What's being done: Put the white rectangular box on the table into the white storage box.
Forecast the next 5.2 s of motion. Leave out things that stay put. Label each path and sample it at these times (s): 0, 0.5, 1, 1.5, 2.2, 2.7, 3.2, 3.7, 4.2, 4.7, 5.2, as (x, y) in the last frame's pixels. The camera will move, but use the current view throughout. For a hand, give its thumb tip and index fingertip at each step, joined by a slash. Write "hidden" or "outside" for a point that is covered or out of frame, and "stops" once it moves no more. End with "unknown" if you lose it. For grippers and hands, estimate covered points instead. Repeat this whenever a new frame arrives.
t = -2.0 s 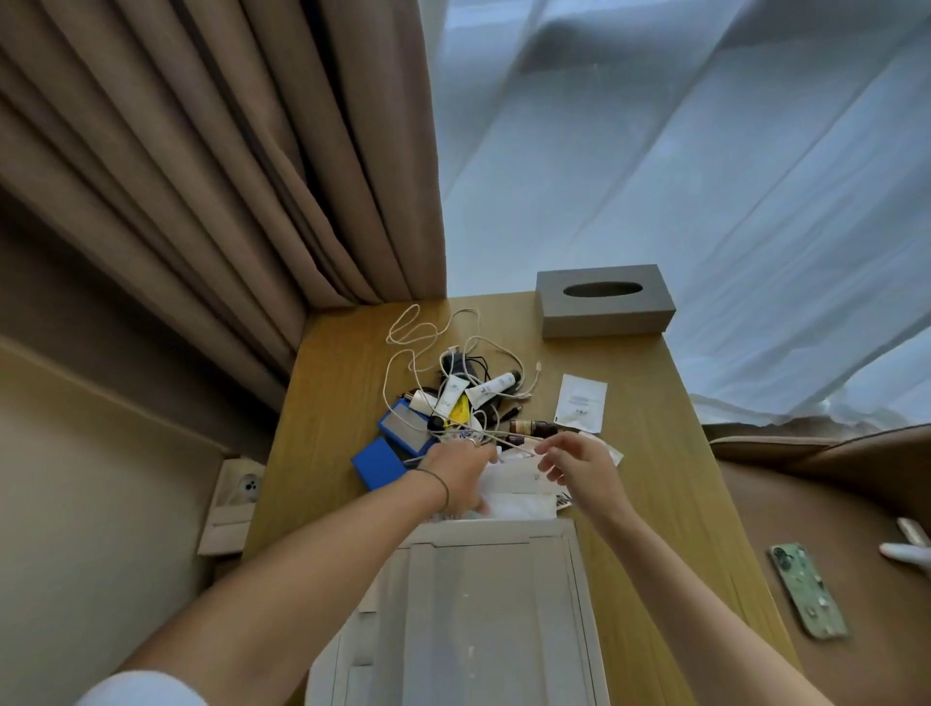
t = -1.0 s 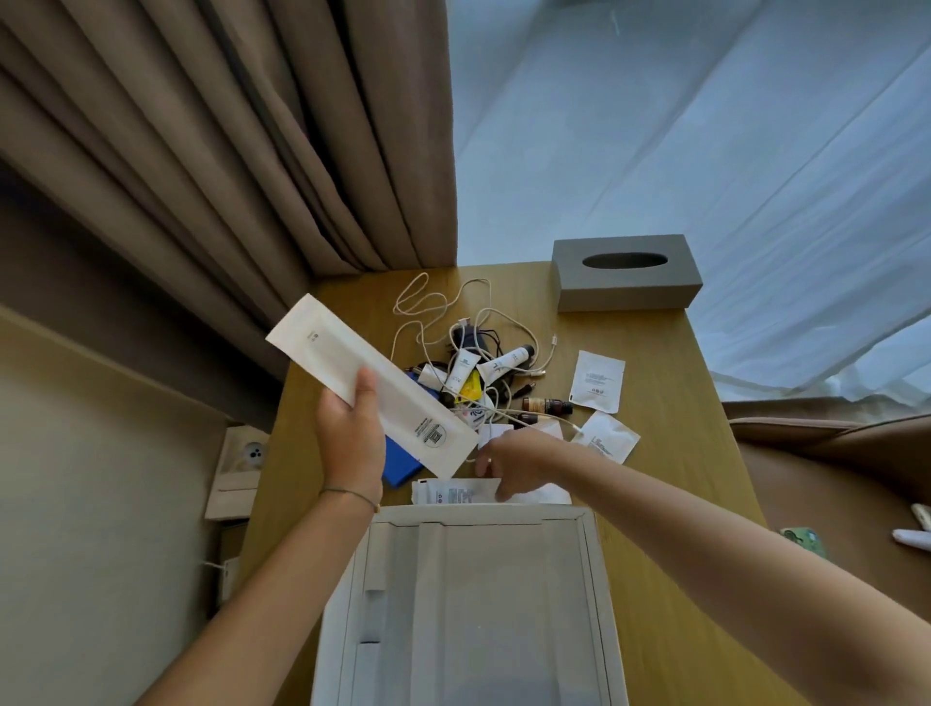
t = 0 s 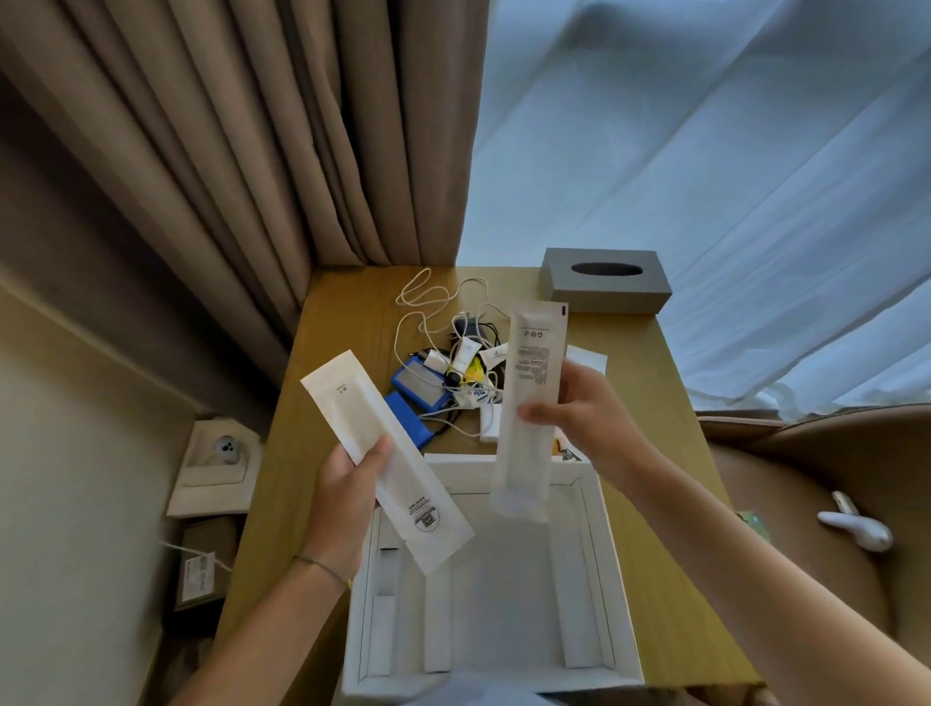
long white packet with logo: (387, 460) (371, 508) (379, 523) (477, 569) (513, 581) (499, 579) stops
long white packet with printed text: (529, 412) (484, 577) (469, 581) (476, 565) (486, 543) stops
small white sachet: (588, 360) (588, 360) (588, 360) (588, 360) (588, 360) (588, 360) (583, 368) (600, 366) (665, 388) (679, 406) (655, 408)
small white sachet, crumpled: (594, 423) (594, 423) (594, 423) (594, 423) (594, 423) (594, 423) (594, 423) (594, 423) (600, 428) (614, 409) (574, 362)
left hand: (385, 437)/(384, 428) (374, 498)/(374, 488) (381, 515)/(377, 499) (481, 547)/(479, 527) (500, 565)/(504, 559) (523, 539)/(508, 545) (542, 436)/(549, 441) (572, 404)/(582, 408) (600, 423)/(590, 397) (617, 416)/(610, 398) (582, 351)/(576, 345)
right hand: (519, 413)/(517, 373) (476, 555)/(478, 532) (463, 559)/(469, 559) (518, 510)/(515, 525) (568, 486)/(555, 491) (607, 424)/(592, 424) (587, 371)/(611, 357) (594, 376)/(611, 362) (654, 391)/(657, 385) (673, 408)/(669, 402) (666, 412)/(646, 406)

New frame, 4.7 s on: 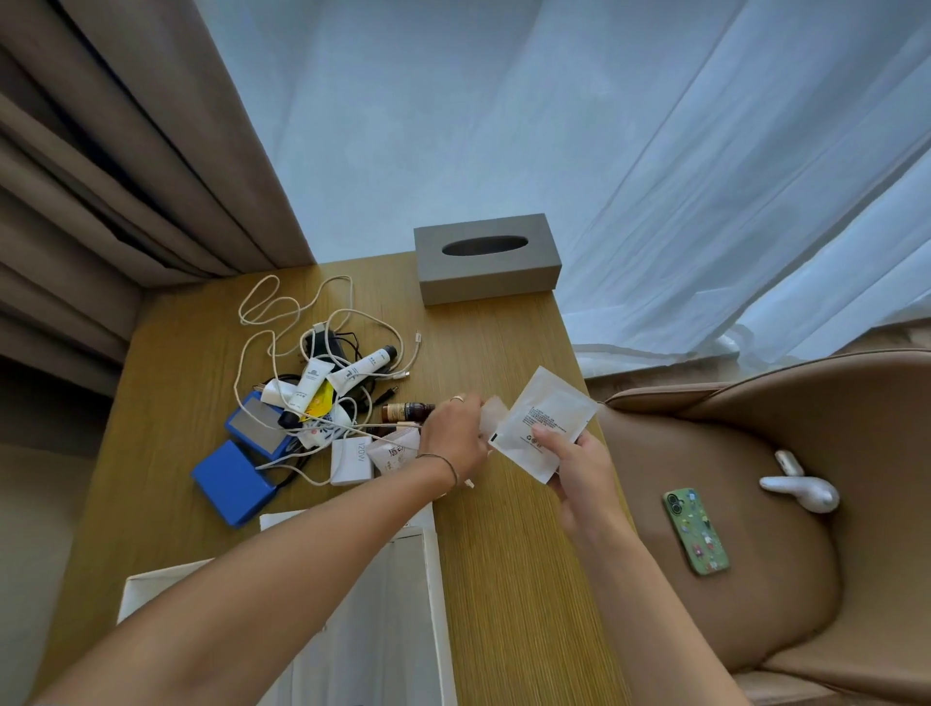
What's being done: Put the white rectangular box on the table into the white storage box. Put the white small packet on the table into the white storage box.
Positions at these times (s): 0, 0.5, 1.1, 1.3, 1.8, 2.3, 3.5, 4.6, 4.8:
long white sealed packet: (284, 518) (284, 518) (284, 518) (284, 518) (284, 518) (284, 518) (304, 529) (459, 428) (459, 431)
small white sachet: (543, 424) (450, 473) (307, 653) (324, 687) outside outside stops
small white sachet, crumpled: (490, 422) (361, 412) (160, 609) (169, 644) (235, 646) (324, 624) stops
snack packet with orange patch: (394, 450) (394, 450) (394, 450) (394, 450) (394, 450) (394, 450) (394, 450) (415, 491) (417, 488)
left hand: (491, 432)/(483, 410) (364, 399)/(357, 391) (152, 590)/(151, 593) (162, 628)/(150, 629) (228, 635)/(208, 620) (317, 616)/(306, 582) (215, 498)/(236, 491) (404, 480)/(438, 471) (404, 471)/(434, 456)
right hand: (531, 429)/(531, 419) (458, 481)/(440, 470) (309, 654)/(305, 630) (322, 688)/(328, 651) (328, 705)/(365, 676) (332, 653)/(348, 658) (339, 511)/(344, 509) (447, 410)/(450, 399) (446, 416)/(454, 407)

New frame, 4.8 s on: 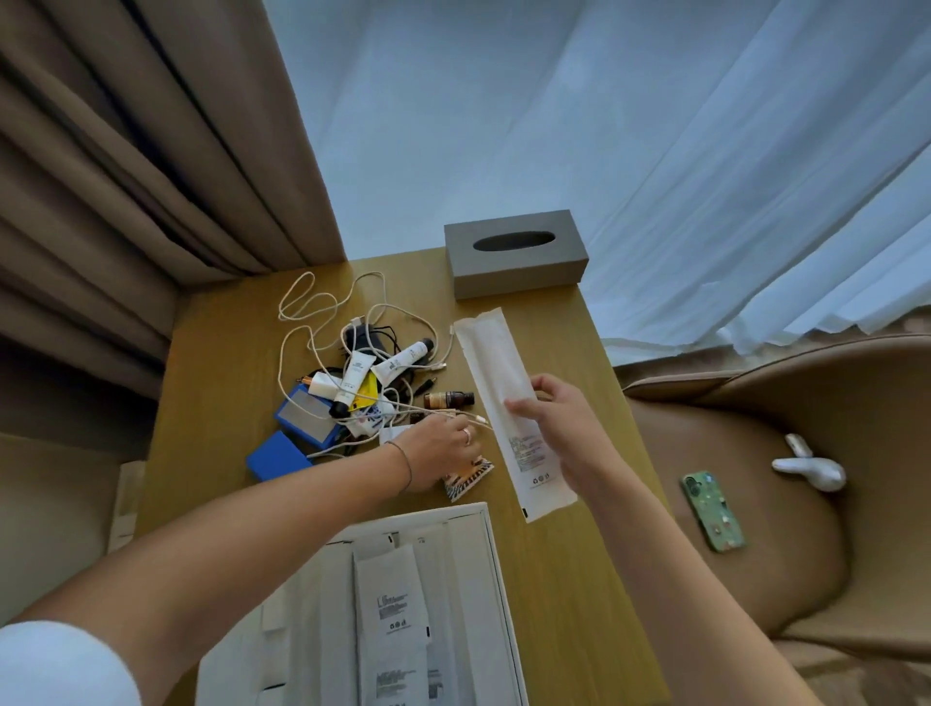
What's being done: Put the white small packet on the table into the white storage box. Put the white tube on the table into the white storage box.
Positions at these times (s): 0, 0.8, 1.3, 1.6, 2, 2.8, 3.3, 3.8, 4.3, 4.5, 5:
long white sealed packet: (514, 415) (438, 578) (455, 638) (443, 634) (446, 629) (437, 562) stops
snack packet with orange patch: (463, 472) (326, 488) (305, 611) (326, 624) (358, 632) (450, 663) (447, 657) stops
white tube with black cap: (352, 381) (352, 381) (352, 381) (352, 381) (352, 381) (352, 381) (352, 381) (352, 381) (359, 364) (361, 362) (364, 349)
left hand: (450, 457)/(476, 441) (310, 490)/(325, 460) (270, 606)/(287, 584) (294, 622)/(298, 610) (335, 623)/(329, 613) (441, 644)/(428, 630) (368, 501)/(378, 495) (323, 413)/(338, 406) (338, 360)/(348, 360) (361, 357)/(346, 363) (369, 359)/(353, 359)
right hand: (505, 400)/(509, 392) (416, 529)/(419, 537) (438, 587)/(440, 614) (444, 595)/(434, 616) (432, 608)/(433, 616) (431, 534)/(422, 527) (409, 397)/(399, 407) (411, 356)/(394, 357) (405, 377)/(398, 359) (399, 347)/(398, 345) (402, 361)/(390, 353)

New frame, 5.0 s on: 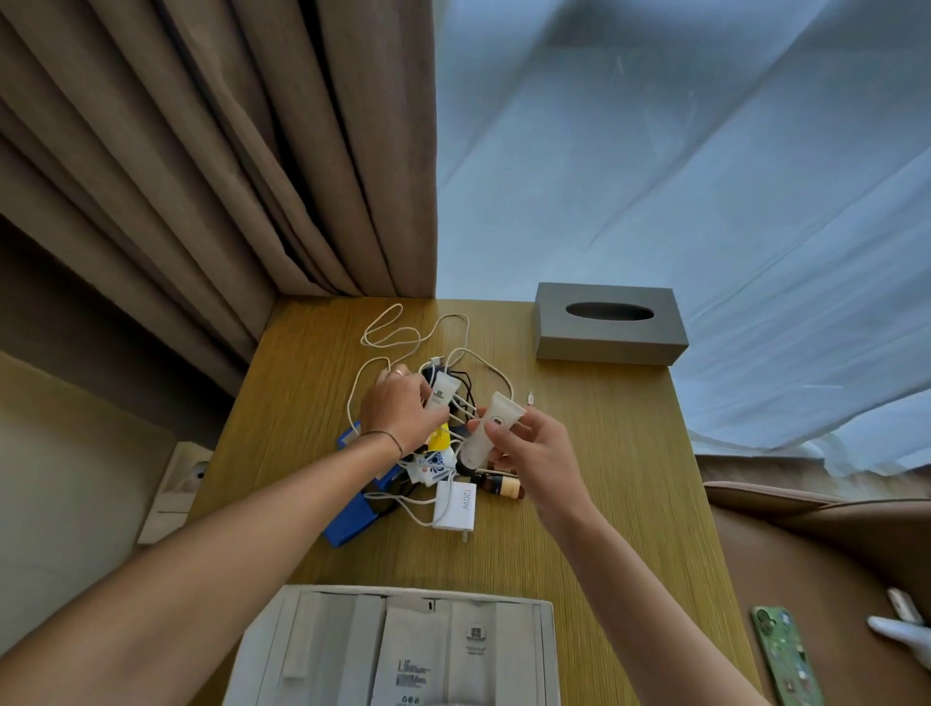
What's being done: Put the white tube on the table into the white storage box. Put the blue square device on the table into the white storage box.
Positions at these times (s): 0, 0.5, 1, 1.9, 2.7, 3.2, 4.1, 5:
white tube with black cap: (489, 432) (393, 564) outside outside outside hidden hidden hidden
white tube with black cap: (441, 395) (389, 431) (269, 586) (325, 692) outside outside stops
blue battery pack with lead: (352, 518) (352, 518) (352, 518) (352, 518) (352, 518) (352, 518) (333, 525) (155, 525)
blue battery pack with grey panel: (373, 444) (373, 444) (373, 444) (373, 444) (373, 444) (373, 444) (373, 444) (351, 458)
left hand: (445, 406)/(428, 403) (380, 442)/(364, 428) (236, 607)/(220, 584) (296, 692)/(289, 686) (331, 698)/(330, 685) (335, 511)/(346, 504) (316, 538)/(346, 494) (128, 519)/(182, 490)
right hand: (489, 425)/(479, 414) (416, 531)/(420, 506) (311, 659)/(309, 677) (360, 674)/(347, 651) (393, 633)/(369, 625) (408, 475)/(391, 479) (368, 451)/(351, 451) (329, 432)/(348, 408)

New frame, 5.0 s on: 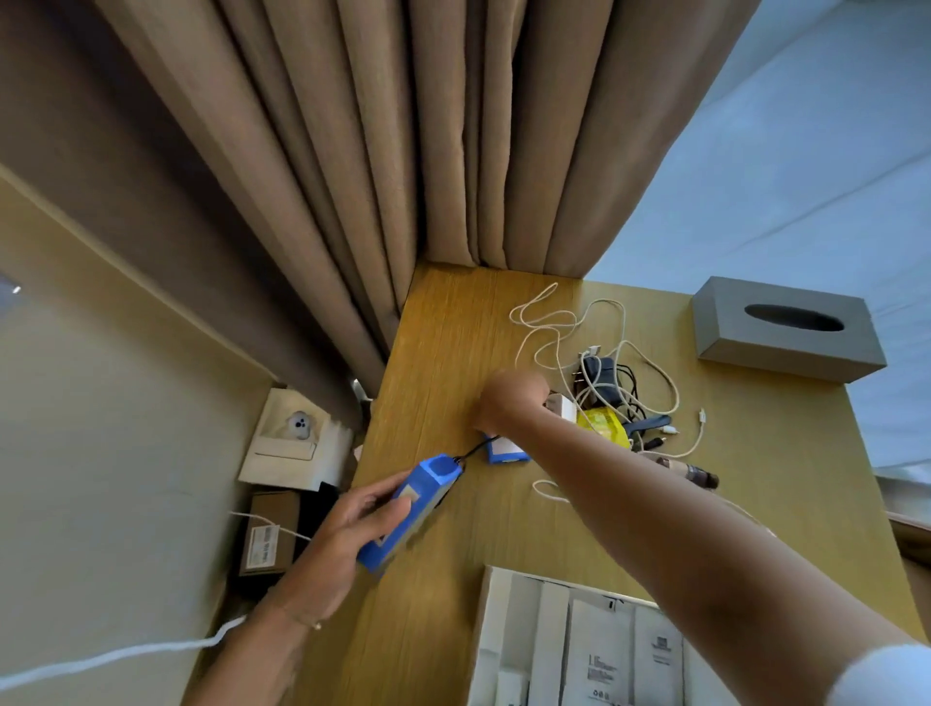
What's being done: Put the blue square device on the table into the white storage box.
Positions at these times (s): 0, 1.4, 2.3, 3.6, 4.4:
blue battery pack with lead: (410, 511) (467, 529) (499, 593) outside outside
blue battery pack with grey panel: (506, 441) (690, 640) (615, 623) (637, 650) (637, 650)
left hand: (408, 509)/(418, 474) (443, 507)/(479, 478) (511, 584)/(534, 553) outside/(610, 699) (593, 667)/(621, 671)
right hand: (495, 415)/(509, 391) (747, 699)/outside (643, 644)/(622, 658) outside outside

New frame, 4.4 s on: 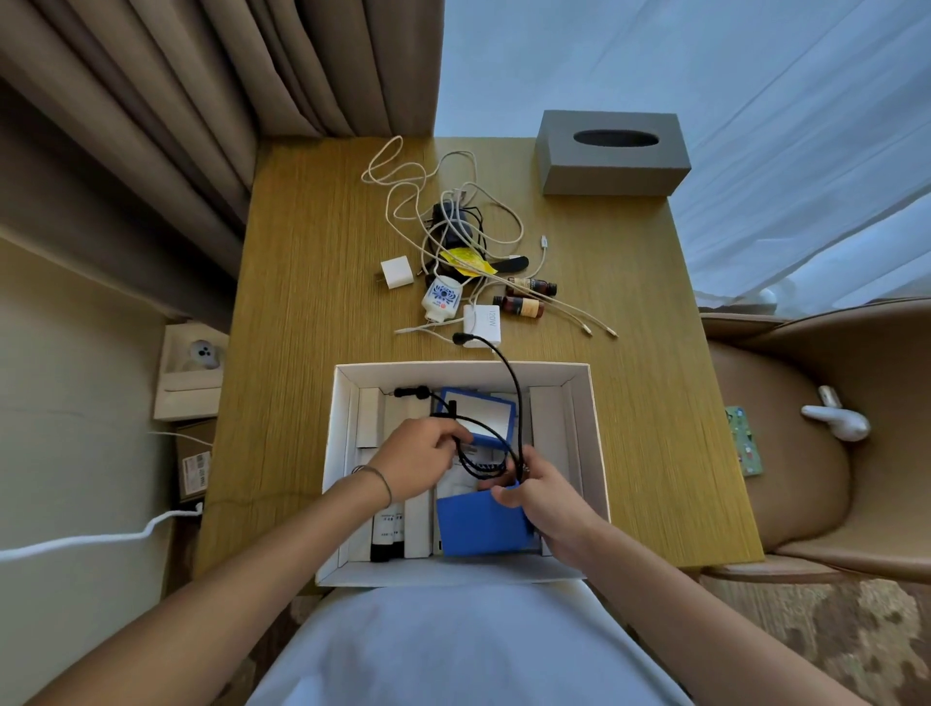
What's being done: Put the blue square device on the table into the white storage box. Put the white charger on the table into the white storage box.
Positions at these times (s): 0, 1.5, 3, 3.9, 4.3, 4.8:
large white charger: (482, 325) (482, 325) (471, 289) (389, 401) (385, 424) (391, 421)
small white cube charger: (397, 272) (397, 272) (399, 267) (371, 284) (321, 326) (339, 389)
left hand: (446, 437)/(472, 437) (432, 420)/(428, 415) (394, 274)/(395, 252) (380, 291)/(367, 275) (334, 332)/(315, 312) (355, 401)/(329, 336)
right hand: (502, 497)/(504, 477) (502, 429)/(490, 389) (446, 281)/(485, 300) (400, 438)/(387, 395) (393, 451)/(384, 401) (392, 429)/(385, 403)

